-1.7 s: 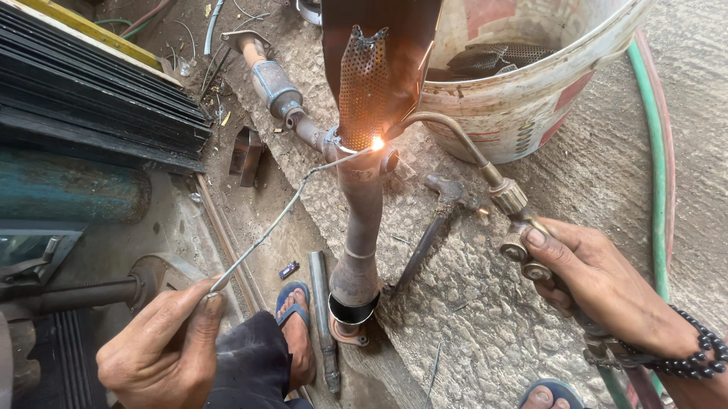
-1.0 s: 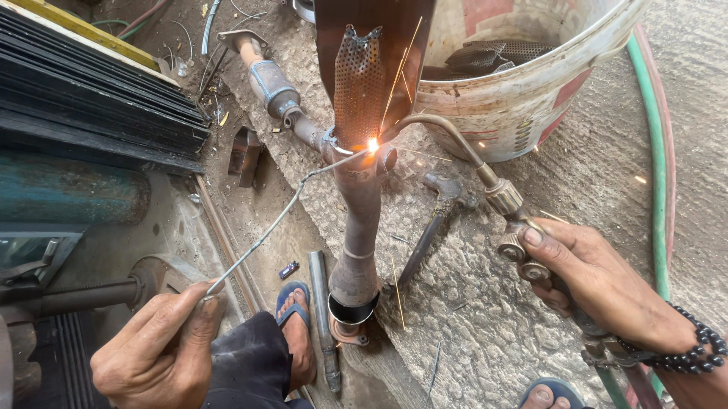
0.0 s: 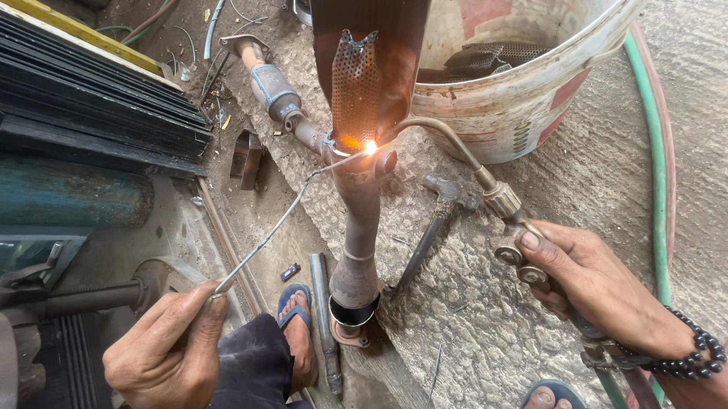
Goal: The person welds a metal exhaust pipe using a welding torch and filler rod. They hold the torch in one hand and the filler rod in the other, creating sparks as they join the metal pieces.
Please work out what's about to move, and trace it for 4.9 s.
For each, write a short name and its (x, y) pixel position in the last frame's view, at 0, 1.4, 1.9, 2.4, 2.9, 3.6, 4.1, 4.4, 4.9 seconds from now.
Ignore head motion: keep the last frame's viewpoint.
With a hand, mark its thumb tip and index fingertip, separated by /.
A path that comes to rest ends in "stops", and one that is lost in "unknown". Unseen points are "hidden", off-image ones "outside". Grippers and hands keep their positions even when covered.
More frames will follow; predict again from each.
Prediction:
right hand: (518, 238)/(535, 269) (517, 234)/(536, 272) (517, 236)/(523, 270) (516, 238)/(516, 269) (515, 239)/(525, 274) (514, 240)/(510, 273) (516, 241)/(514, 273) (514, 241)/(499, 268) (513, 241)/(527, 276)

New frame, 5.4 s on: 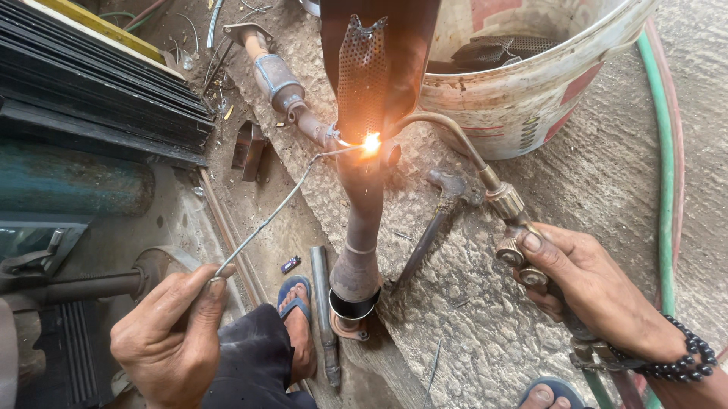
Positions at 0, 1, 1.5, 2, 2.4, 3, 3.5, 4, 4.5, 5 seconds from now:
right hand: (520, 237)/(530, 273) (517, 241)/(515, 276) (515, 240)/(515, 274) (515, 240)/(514, 275) (514, 239)/(514, 275) (513, 241)/(507, 272) (512, 239)/(507, 274) (510, 240)/(512, 280) (510, 240)/(506, 276) (511, 239)/(515, 277)

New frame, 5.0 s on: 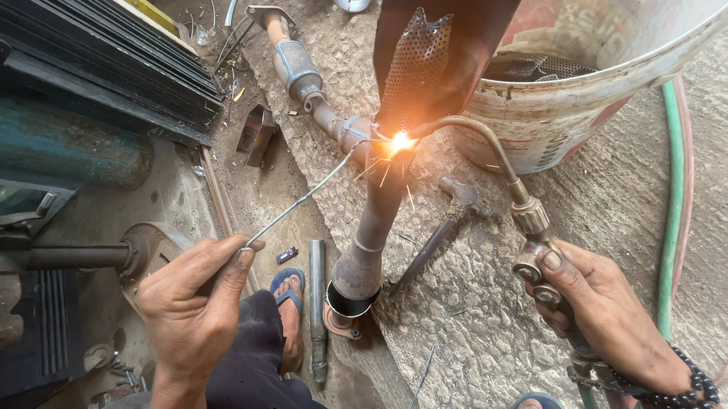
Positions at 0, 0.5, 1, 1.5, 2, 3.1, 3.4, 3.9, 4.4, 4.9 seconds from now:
right hand: (538, 252)/(536, 290) (538, 253)/(534, 292) (536, 256)/(526, 290) (533, 254)/(537, 295) (535, 255)/(525, 290) (534, 255)/(522, 288) (533, 257)/(520, 286) (534, 258)/(525, 288) (532, 258)/(518, 283) (530, 256)/(520, 284)

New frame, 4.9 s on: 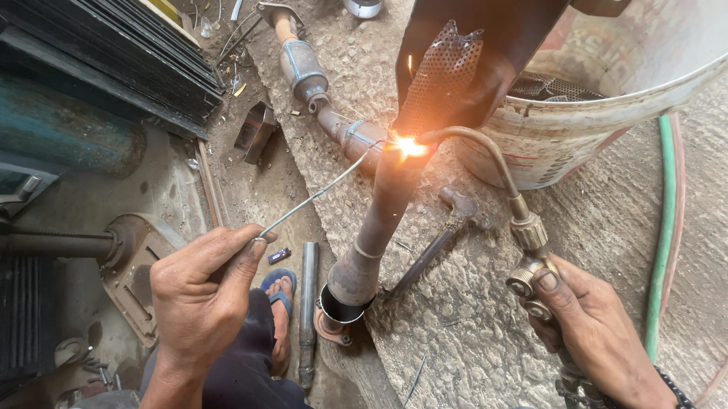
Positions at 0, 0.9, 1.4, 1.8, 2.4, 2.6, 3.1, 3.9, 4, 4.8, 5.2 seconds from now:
right hand: (539, 272)/(525, 299) (536, 271)/(523, 299) (537, 269)/(525, 300) (537, 270)/(534, 304) (534, 271)/(534, 304) (535, 271)/(532, 305) (532, 272)/(528, 301) (528, 270)/(527, 301) (527, 270)/(526, 301) (527, 269)/(538, 308) (526, 270)/(533, 305)

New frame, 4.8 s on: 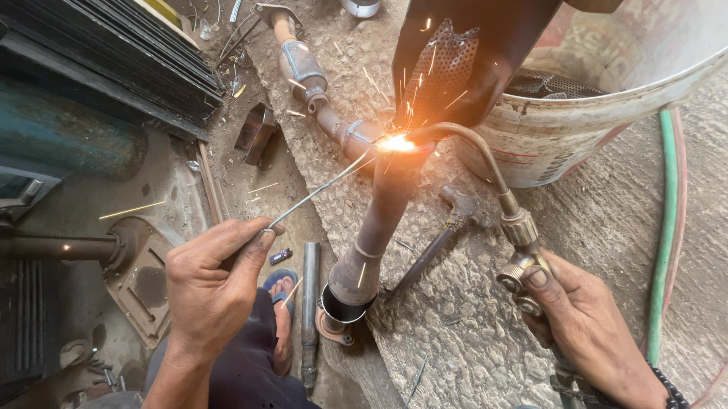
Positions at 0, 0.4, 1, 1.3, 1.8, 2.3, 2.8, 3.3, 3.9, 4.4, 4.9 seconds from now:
right hand: (526, 267)/(538, 306) (525, 268)/(533, 304) (527, 267)/(530, 303) (527, 264)/(536, 303) (524, 267)/(527, 303) (520, 264)/(522, 299) (523, 265)/(520, 299) (525, 268)/(524, 301) (522, 268)/(512, 296) (522, 265)/(517, 295) (519, 264)/(508, 291)

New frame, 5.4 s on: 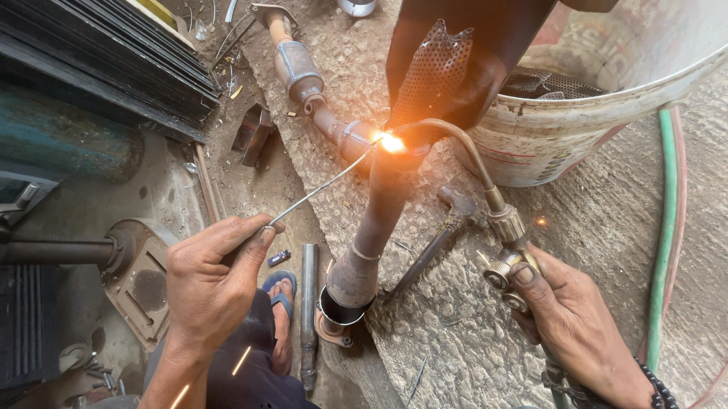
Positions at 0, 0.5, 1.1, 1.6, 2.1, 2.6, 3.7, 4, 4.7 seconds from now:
brass gas welding torch: (506, 224) (505, 224) (516, 224) (550, 226) (528, 260) (500, 307) (486, 307) stops
thin bent metal filler rod: (323, 185) (324, 185) (297, 169) (244, 134) (246, 93) (252, 87) (268, 95) stops
left hand: (269, 230)/(277, 223) (269, 229)/(276, 223) (237, 216)/(237, 204) (184, 172)/(200, 169) (231, 94)/(237, 86) (244, 81)/(248, 80) (256, 80)/(261, 88) (256, 79)/(261, 87) (249, 76)/(256, 89)
right hand: (515, 265)/(499, 281) (514, 267)/(505, 293) (538, 268)/(517, 283) (569, 277)/(541, 280) (498, 302)/(482, 328) (466, 341)/(446, 367) (454, 339)/(439, 354) (451, 336)/(437, 352) (450, 334)/(436, 346)

